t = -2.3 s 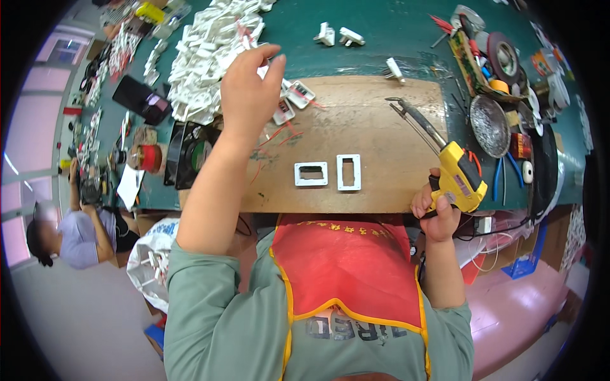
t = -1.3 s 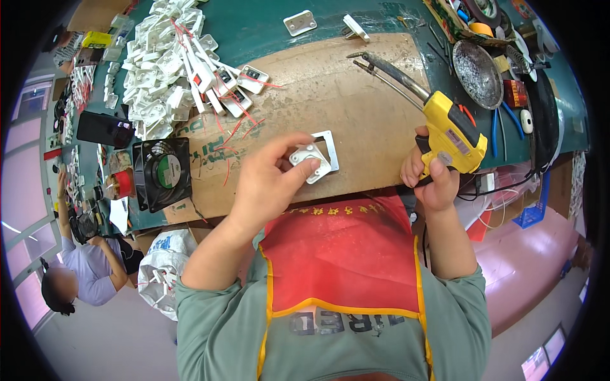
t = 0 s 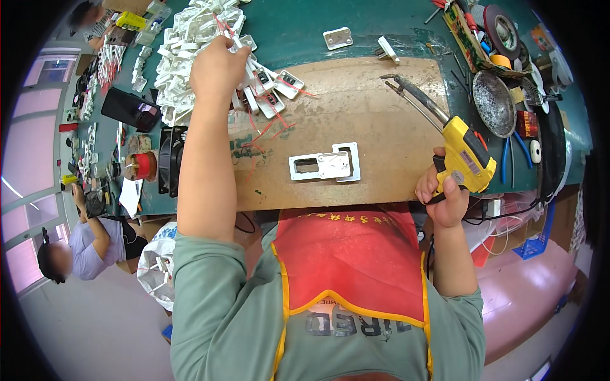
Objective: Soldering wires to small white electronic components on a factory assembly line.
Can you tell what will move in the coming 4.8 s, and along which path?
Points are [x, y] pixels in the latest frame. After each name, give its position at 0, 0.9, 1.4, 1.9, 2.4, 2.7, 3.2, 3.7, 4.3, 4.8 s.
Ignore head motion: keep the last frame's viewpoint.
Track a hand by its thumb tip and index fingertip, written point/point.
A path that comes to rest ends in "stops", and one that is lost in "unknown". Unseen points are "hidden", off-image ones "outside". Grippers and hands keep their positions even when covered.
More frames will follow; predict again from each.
yellow soldering gun: [458, 145] [461, 144] [462, 145] [465, 143] [466, 143] [467, 143] [467, 143] [465, 144] [437, 206] [437, 200]
white housing with stem and red wires: [238, 53] [245, 58] [264, 128] [295, 143] stops
left hand: [246, 50]/[227, 47] [248, 57]/[240, 46] [263, 134]/[262, 114] [295, 152]/[293, 136] [298, 151]/[295, 135] [290, 194]/[304, 185] [303, 196]/[315, 189] [319, 176]/[325, 169] [328, 170]/[335, 162] [330, 165]/[331, 157]

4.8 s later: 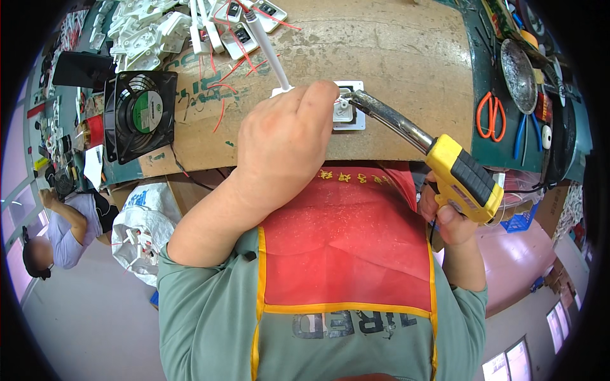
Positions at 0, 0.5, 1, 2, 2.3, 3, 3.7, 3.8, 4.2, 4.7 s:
yellow soldering gun: [451, 166] [453, 157] [454, 153] [454, 148] [456, 147] [459, 151] [482, 157] [482, 158] [483, 157] [477, 157]
right hand: [433, 214]/[433, 163] [437, 209]/[435, 164] [442, 207]/[440, 163] [444, 203]/[443, 158] [453, 196]/[444, 163] [457, 205]/[441, 156] [474, 211]/[454, 158] [475, 211]/[455, 159] [475, 210]/[454, 156] [468, 211]/[448, 155]

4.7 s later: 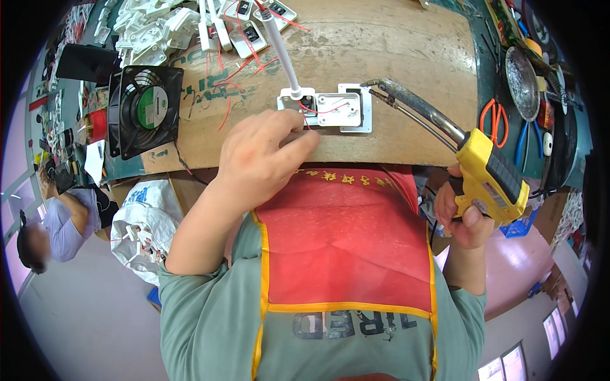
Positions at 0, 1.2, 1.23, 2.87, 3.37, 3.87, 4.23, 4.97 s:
yellow soldering gun: [480, 162] [429, 181] [429, 181] hidden [455, 177] stops
left hand: [297, 145]/[312, 136] [290, 122]/[292, 112] [290, 122]/[291, 112] unknown
right hand: [471, 215]/[451, 159] [406, 218]/[402, 197] [407, 217]/[402, 196] unknown

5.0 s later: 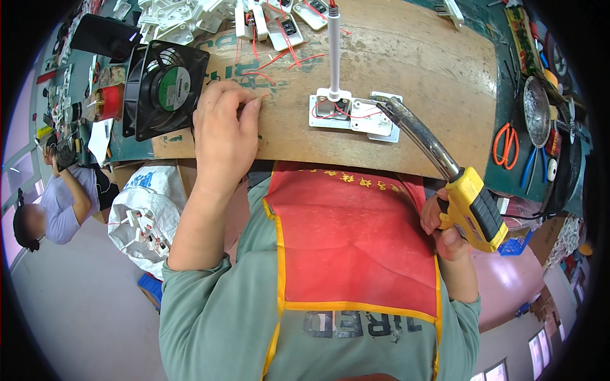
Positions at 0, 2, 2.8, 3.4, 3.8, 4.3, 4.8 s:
yellow soldering gun: [468, 195] [438, 197] [470, 205] [459, 220] [453, 218] stops
short red wire: [261, 97] hidden [329, 122] [356, 124] stops
right hand: [448, 241]/[437, 191] [412, 229]/[414, 217] [447, 244]/[442, 195] [433, 250]/[433, 235] [424, 244]/[428, 240] [416, 243]/[424, 242] [415, 243]/[424, 243]

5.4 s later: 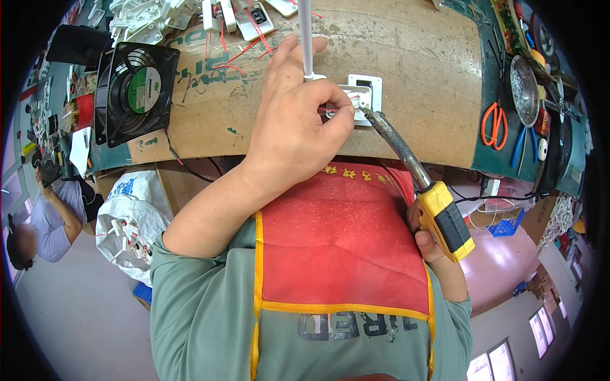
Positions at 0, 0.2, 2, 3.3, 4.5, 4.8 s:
yellow soldering gun: [438, 207] [436, 206] [434, 205] [532, 156] [504, 118] [509, 124]
white plastic cover plate: [356, 101] [356, 101] [356, 101] [356, 101] [347, 102] [341, 116]
white housing with stem and red wires: [308, 68] [308, 68] [308, 68] [308, 68] [300, 63] [294, 81]
short red wire: [335, 110] [335, 111] [333, 111] [324, 108] [323, 109] [341, 122]
left hand: [345, 108]/[338, 105] [344, 109]/[339, 105] [344, 109]/[337, 105] [332, 110]/[328, 106] [325, 122]/[328, 86] [322, 126]/[328, 90]
right hand: [405, 233]/[415, 229] [404, 232]/[414, 228] [402, 233]/[413, 228] [512, 175]/[507, 143] [488, 149]/[470, 108] [496, 156]/[480, 117]

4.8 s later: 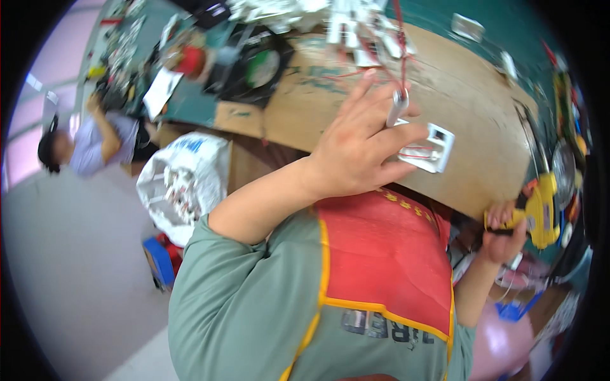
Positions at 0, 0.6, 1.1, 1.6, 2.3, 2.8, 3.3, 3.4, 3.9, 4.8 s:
yellow soldering gun: [541, 198] [543, 191] [539, 197] [538, 195] [540, 197] [541, 197] [543, 205] [545, 210] stops
white plastic cover plate: [417, 150] [167, 180] hidden hidden hidden hidden hidden hidden hidden hidden
white housing with stem and red wires: [396, 112] [147, 186] hidden hidden hidden hidden hidden hidden hidden hidden
white housing with stem and red wires: hidden hidden [377, 18] [376, 12] [389, 106] [390, 108] [411, 112] stops
white plastic cover plate: [508, 65] [508, 65] [508, 65] [508, 65] [508, 65] [508, 65] [508, 65] [508, 65] [487, 88] [427, 146]
left hand: [397, 155]/[412, 127] [170, 179]/[159, 175] [276, 151]/[265, 131] [378, 7]/outside [394, 111]/[389, 69] [394, 123]/[383, 104] [389, 116]/[382, 79] [435, 144]/[459, 115] [504, 79]/[497, 72] [401, 141]/[415, 136]

